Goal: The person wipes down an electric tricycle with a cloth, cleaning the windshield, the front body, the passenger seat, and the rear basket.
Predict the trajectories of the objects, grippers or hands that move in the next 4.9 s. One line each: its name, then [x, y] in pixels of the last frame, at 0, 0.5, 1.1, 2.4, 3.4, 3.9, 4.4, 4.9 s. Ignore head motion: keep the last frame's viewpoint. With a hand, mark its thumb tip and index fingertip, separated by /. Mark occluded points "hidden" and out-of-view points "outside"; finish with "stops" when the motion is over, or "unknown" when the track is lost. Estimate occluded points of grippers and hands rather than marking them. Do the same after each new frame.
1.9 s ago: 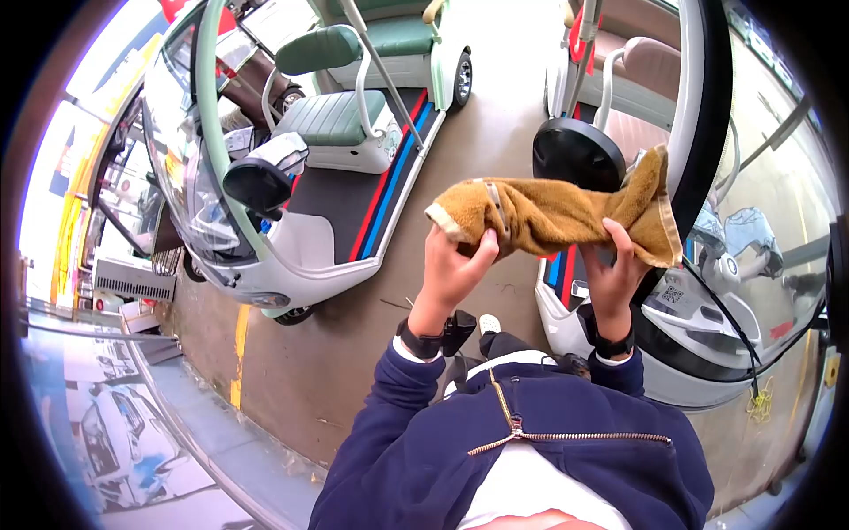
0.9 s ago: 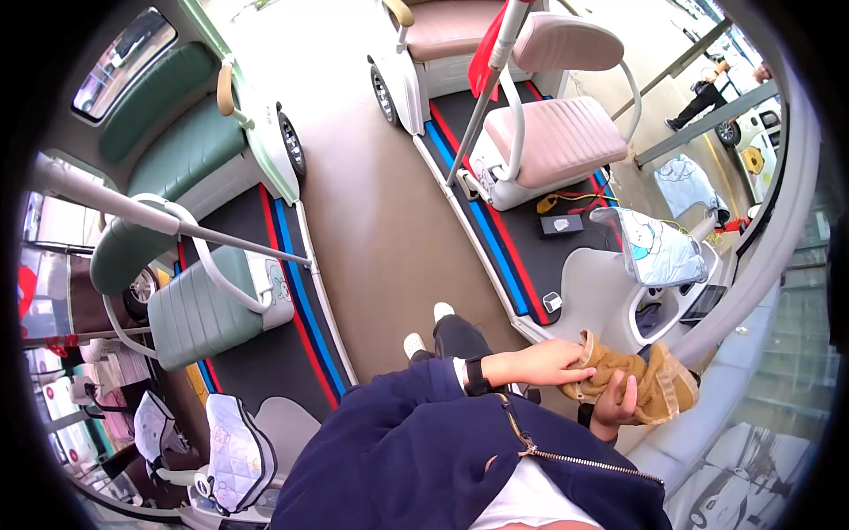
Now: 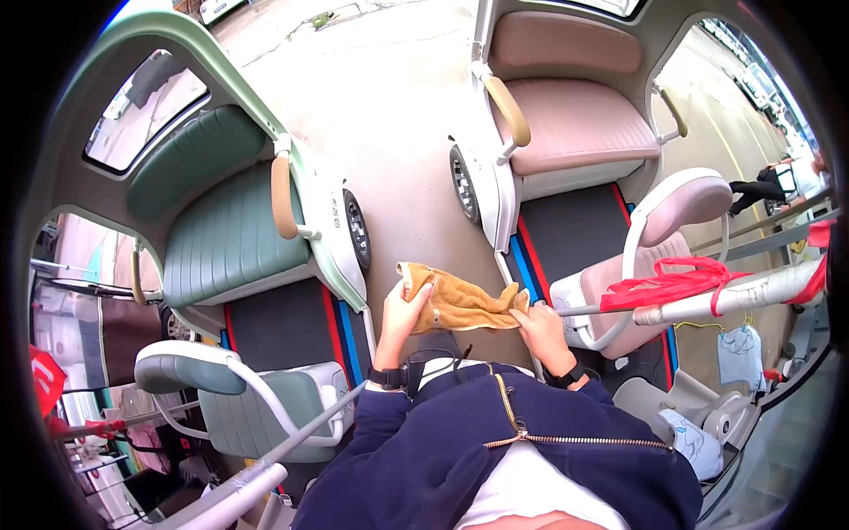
mustard-brown cloth: [460, 303] [547, 69] [521, 123] [575, 137] [536, 125] [512, 112] [506, 102] [499, 97]
left hand: [427, 286]/[423, 278] [489, 45]/[491, 64] [514, 80]/[508, 94] [562, 135]/[572, 131] [531, 118]/[540, 126] [487, 103]/[512, 99] [487, 99]/[503, 93] [475, 96]/[489, 91]
right hand: [519, 326]/[513, 311] [631, 105]/[635, 90] [552, 163]/[552, 168] [573, 141]/[591, 142] [539, 127]/[553, 130] [493, 96]/[516, 99] [493, 108]/[508, 99] [487, 101]/[499, 92]

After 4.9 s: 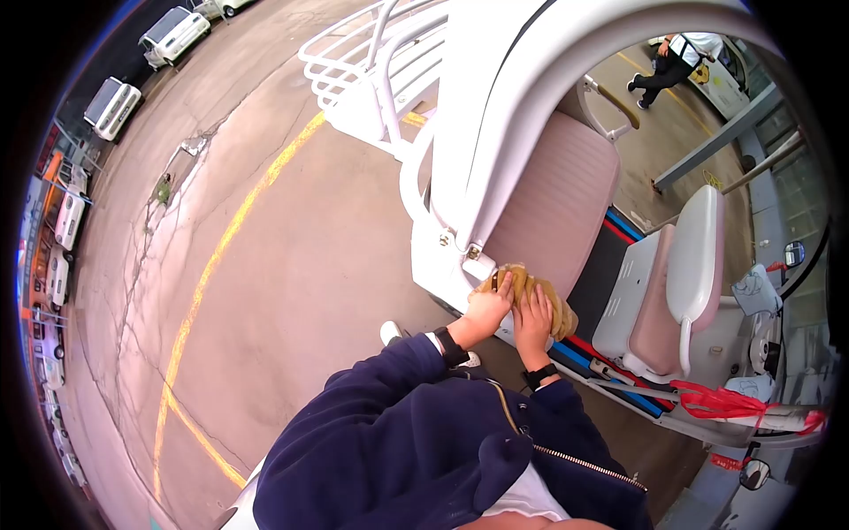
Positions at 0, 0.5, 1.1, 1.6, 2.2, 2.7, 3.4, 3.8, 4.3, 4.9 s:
mustard-brown cloth: [525, 294] [364, 270] [289, 75] [313, 59] [321, 47] [315, 46] [367, 16] outside outside outside
left hand: [495, 307]/[504, 287] [353, 281]/[363, 264] [276, 111]/[275, 86] [298, 63]/[312, 51] [300, 52]/[317, 39] [296, 44]/[315, 37] [365, 11]/[380, 9] outside outside outside
right hand: [513, 306]/[522, 288] [371, 289]/[375, 265] [310, 83]/[313, 54] [315, 67]/[327, 62] [309, 53]/[318, 59] [311, 48]/[319, 58] [366, 21]/[365, 23] outside outside outside

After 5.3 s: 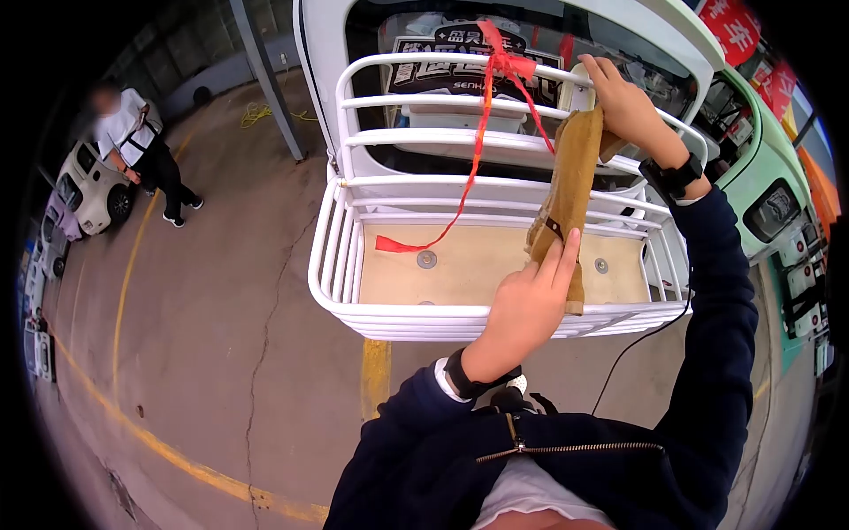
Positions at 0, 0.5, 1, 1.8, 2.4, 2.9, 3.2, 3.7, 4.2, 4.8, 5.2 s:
mustard-brown cloth: [573, 185] [640, 228] [611, 294] [546, 397] [572, 400] [619, 349] [630, 340] [622, 314] [614, 342] [598, 337] [594, 337]
white wire basket lid with latch and red ribbon: [531, 117] [539, 154] [538, 202] [536, 251] [537, 253] [525, 249] [532, 245] [541, 233] [556, 238] stops
left hand: [545, 282]/[565, 230] [566, 306]/[602, 281] [581, 275]/[557, 272] [544, 309]/[547, 351] [602, 343]/[606, 316] [574, 307]/[604, 270] [597, 319]/[606, 270] [566, 302]/[595, 268] [583, 304]/[607, 269] [580, 300]/[604, 268] [570, 301]/[595, 265]
right hand: [594, 103]/[581, 56] [665, 184]/[640, 150] [656, 252]/[641, 234] [552, 432]/[558, 424] [566, 405]/[560, 391] [626, 348]/[638, 341] [642, 346]/[653, 329] [633, 312]/[649, 287] [627, 327]/[642, 314] [603, 313]/[614, 273] [605, 307]/[600, 281]

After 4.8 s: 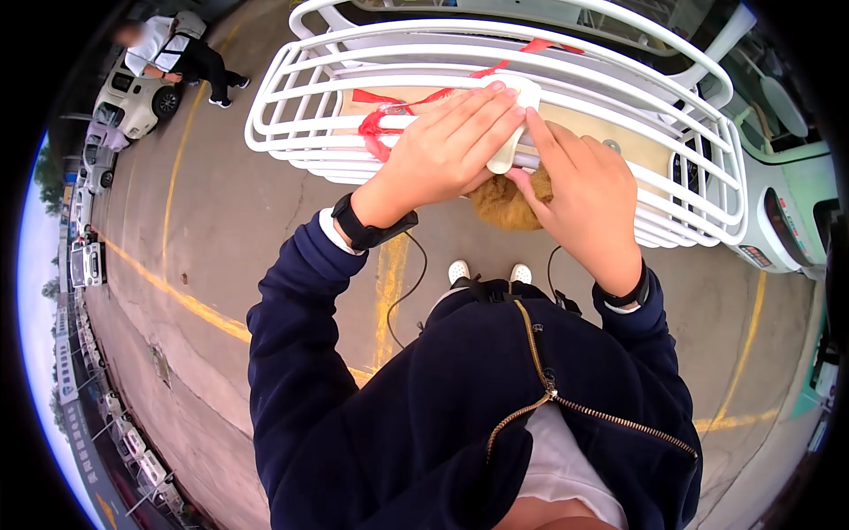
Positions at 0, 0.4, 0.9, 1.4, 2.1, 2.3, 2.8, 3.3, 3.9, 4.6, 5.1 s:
mustard-brown cloth: [507, 201] [501, 199] [499, 197] [501, 193] [499, 202] [499, 203] [535, 203] [490, 125] [532, 219] [477, 134] [506, 126]
left hand: [496, 149]/[516, 106] [480, 148]/[501, 101] [474, 141]/[502, 103] [475, 135]/[500, 110] [491, 169]/[477, 114] [490, 163]/[475, 112] [486, 170]/[472, 130] [461, 138]/[460, 106] [500, 268]/[509, 233] [445, 185]/[444, 149] [467, 141]/[475, 117]
right hand: [526, 172]/[530, 114] [532, 166]/[505, 122] [536, 164]/[512, 118] [534, 165]/[512, 130] [514, 178]/[529, 124] [523, 171]/[518, 129] [564, 194]/[585, 162] [467, 141]/[468, 91] [511, 246]/[499, 226] [462, 164]/[466, 97] [492, 170]/[486, 128]

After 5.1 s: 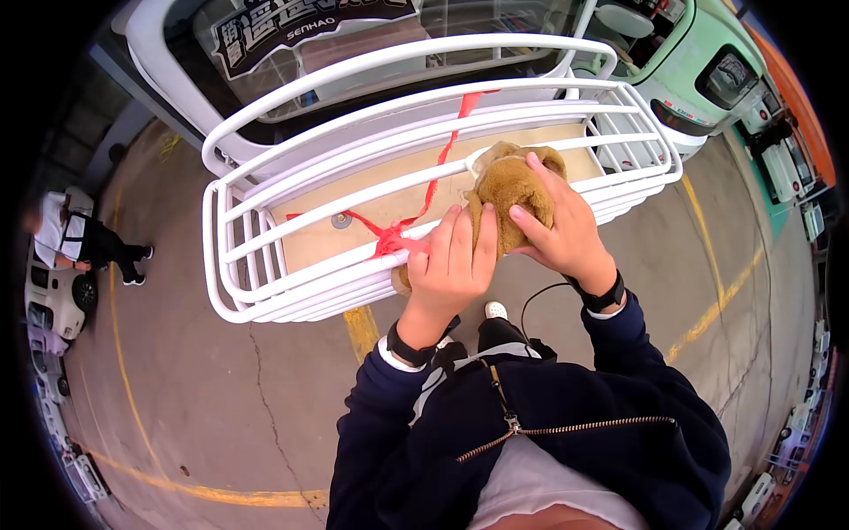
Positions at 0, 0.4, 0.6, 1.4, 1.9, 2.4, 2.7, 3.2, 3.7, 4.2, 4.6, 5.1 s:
mustard-brown cloth: [508, 196] [507, 197] [510, 195] [519, 270] [552, 238] [588, 224] [598, 219] [645, 199] [629, 210] [602, 224] [625, 212] [642, 159]
left hand: [475, 225]/[480, 200] [472, 227]/[484, 204] [477, 233]/[486, 213] [500, 290]/[490, 257] [498, 253]/[512, 237] [558, 245]/[568, 228] [580, 244]/[585, 227] [642, 212]/[636, 182] [620, 227]/[629, 203] [592, 243]/[592, 226] [628, 222]/[625, 199] [644, 185]/[630, 164]
right hand: [504, 241]/[499, 206] [501, 237]/[502, 201] [497, 236]/[502, 206] [533, 285]/[542, 263] [544, 248]/[568, 252] [599, 212]/[615, 219] [608, 209]/[622, 216] [638, 198]/[659, 198] [625, 229]/[631, 219] [613, 238]/[622, 234] [636, 204]/[642, 202] [650, 174]/[652, 156]

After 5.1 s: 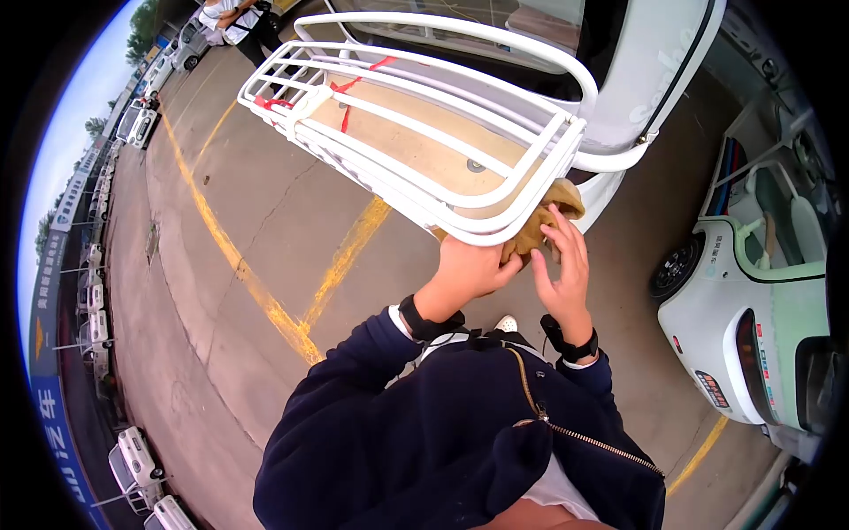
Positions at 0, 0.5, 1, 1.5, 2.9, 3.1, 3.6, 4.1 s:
mustard-brown cloth: [536, 223] [534, 220] [505, 245] [499, 259] [534, 254] [460, 274] [394, 221] [388, 212]
left hand: [516, 254]/[509, 209] [519, 238]/[509, 203] [498, 223]/[495, 208] [452, 241]/[450, 225] [498, 299]/[520, 290] [433, 292]/[452, 286] [366, 231]/[374, 214] [370, 223]/[379, 202]
right hand: [534, 251]/[544, 225] [544, 218]/[565, 190] [507, 190]/[515, 165] [519, 246]/[526, 226] [524, 277]/[530, 264] [466, 292]/[465, 280] [406, 237]/[404, 210] [392, 235]/[390, 199]

